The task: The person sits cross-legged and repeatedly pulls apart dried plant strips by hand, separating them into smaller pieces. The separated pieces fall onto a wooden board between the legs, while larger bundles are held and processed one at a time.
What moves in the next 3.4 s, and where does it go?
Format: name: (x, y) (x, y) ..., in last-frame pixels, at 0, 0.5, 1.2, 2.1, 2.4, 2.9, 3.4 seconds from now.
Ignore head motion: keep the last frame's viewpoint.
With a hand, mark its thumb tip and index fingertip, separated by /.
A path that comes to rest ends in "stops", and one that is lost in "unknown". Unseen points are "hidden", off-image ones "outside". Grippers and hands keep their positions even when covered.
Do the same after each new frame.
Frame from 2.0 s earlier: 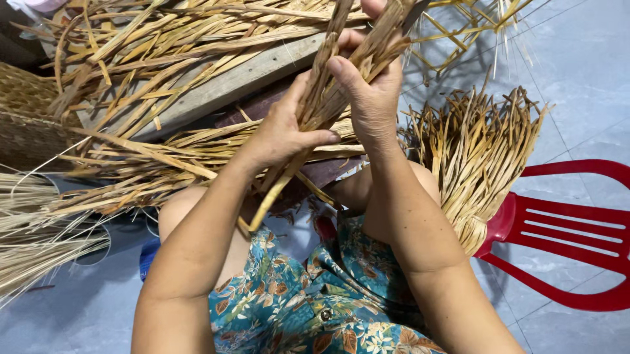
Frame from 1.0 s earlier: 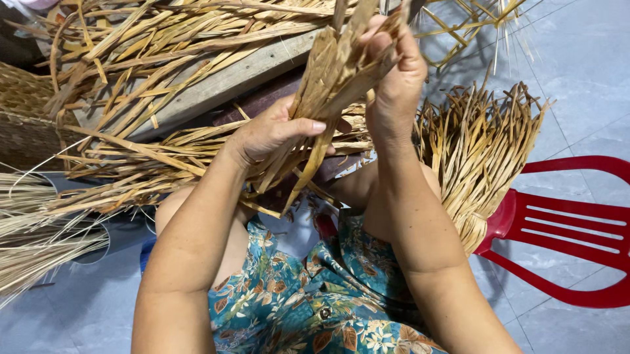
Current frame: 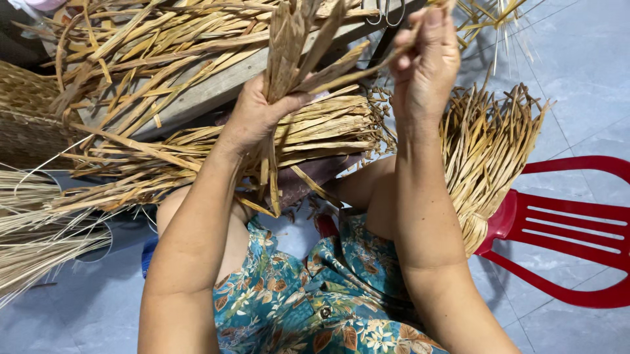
bunch of dried plant strips: (282, 88) (301, 93) (309, 116) (302, 107) (306, 110) (326, 94) (251, 100)
left hand: (307, 100)/(307, 77) (320, 112)/(319, 80) (323, 136)/(323, 81) (330, 121)/(328, 77) (331, 125)/(323, 104) (330, 113)/(324, 82) (168, 142)/(154, 121)
right hand: (445, 14)/(422, 21) (374, 40)/(363, 35) (375, 53)/(339, 25) (381, 67)/outside (344, 77)/(327, 31) (305, 103)/(325, 74) (392, 57)/(393, 59)

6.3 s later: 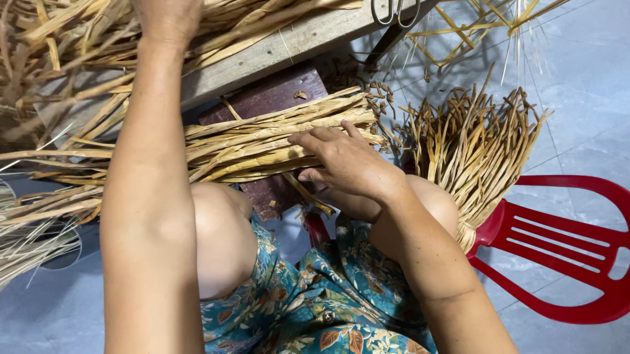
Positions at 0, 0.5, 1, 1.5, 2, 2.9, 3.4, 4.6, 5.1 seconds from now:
bunch of dried plant strips: hidden (184, 27) (310, 109) (315, 119) (310, 122) (309, 127) (212, 103) hidden hidden
right hand: (306, 177)/(292, 135) (294, 105)/(298, 64) (317, 88)/(312, 53) (316, 111)/(320, 84) (421, 92)/(430, 29) (343, 125)/(327, 95) (361, 107)/(362, 98) (308, 162)/(300, 121) (305, 173)/(295, 134)

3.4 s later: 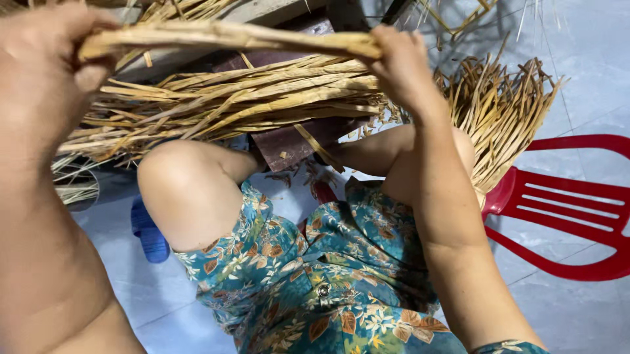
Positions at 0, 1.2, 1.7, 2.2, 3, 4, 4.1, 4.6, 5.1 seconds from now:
bunch of dried plant strips: hidden hidden hidden outside (302, 23) (305, 72) (303, 72) (301, 76) (308, 75)
right hand: (370, 55)/(372, 47) (316, 108)/(309, 65) (313, 119)/(304, 78) (297, 54)/(295, 12) (280, 69)/(278, 58) outside outside (341, 38)/outside (347, 38)/outside

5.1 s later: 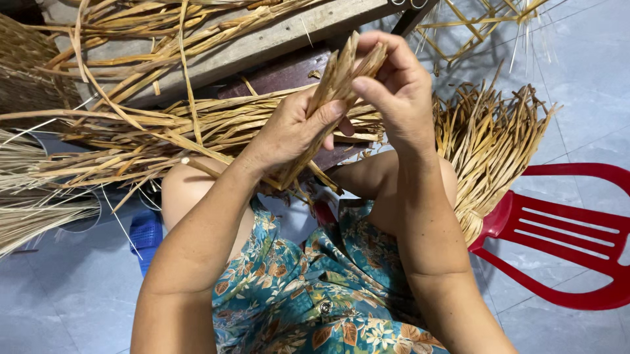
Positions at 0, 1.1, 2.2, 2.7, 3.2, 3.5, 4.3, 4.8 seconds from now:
bunch of dried plant strips: (320, 113) (322, 122) (326, 120) (326, 120) (321, 121) (313, 125) (299, 112) (290, 98)
dark metal scissors: (409, 3) hidden hidden hidden hidden hidden hidden outside
left hand: (342, 105)/(352, 104) (331, 98)/(350, 106) (332, 92)/(338, 92) (336, 97)/(334, 91) (322, 84)/(330, 81) (316, 88)/(332, 113) (327, 93)/(335, 94) (304, 71)/(320, 72)
right hand: (356, 84)/(362, 46) (377, 83)/(381, 29) (350, 90)/(350, 59) (349, 87)/(357, 72) (349, 82)/(356, 70) (339, 82)/(344, 68) (355, 53)/(352, 46) outside

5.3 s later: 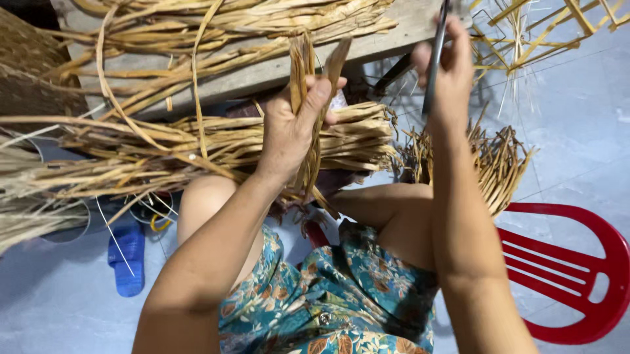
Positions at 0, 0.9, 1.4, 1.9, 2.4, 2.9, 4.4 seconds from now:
bunch of dried plant strips: (310, 118) (328, 125) (329, 128) (319, 136) (312, 136) (319, 127) (267, 134)
dark metal scissors: (436, 59) (365, 131) (400, 114) (424, 40) (424, 31) hidden (427, 38)
left hand: (325, 85)/(338, 89) (348, 106)/(347, 108) (347, 110)/(355, 115) (337, 112)/(348, 70) (346, 125)/(349, 125) (354, 115)/(346, 111) (300, 174)/(307, 110)
right hand: (411, 57)/(434, 28) (336, 151)/(362, 109) (377, 115)/(378, 104) (415, 42)/(435, 21) (424, 34)/(438, 8) (400, 44)/(401, 24) (346, 160)/(352, 107)

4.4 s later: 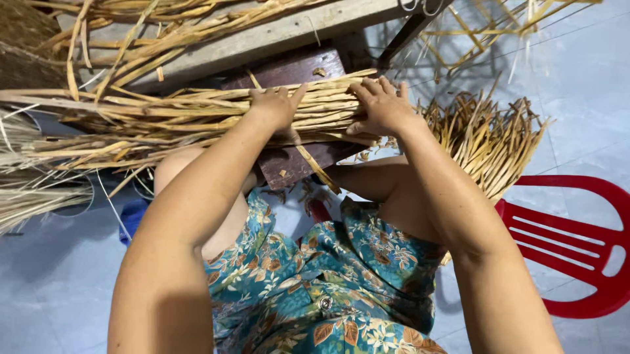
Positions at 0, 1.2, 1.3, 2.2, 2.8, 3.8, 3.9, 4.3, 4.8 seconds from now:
bunch of dried plant strips: hidden hidden hidden (306, 38) (301, 86) (307, 83) (308, 82) (297, 71) (328, 74)
right hand: (346, 130)/(351, 76) (316, 103)/(321, 54) (310, 80)/(318, 35) (322, 34)/outside (477, 37)/outside (389, 31)/outside (391, 38)/(373, 3) (425, 24)/outside (348, 48)/(373, 5)

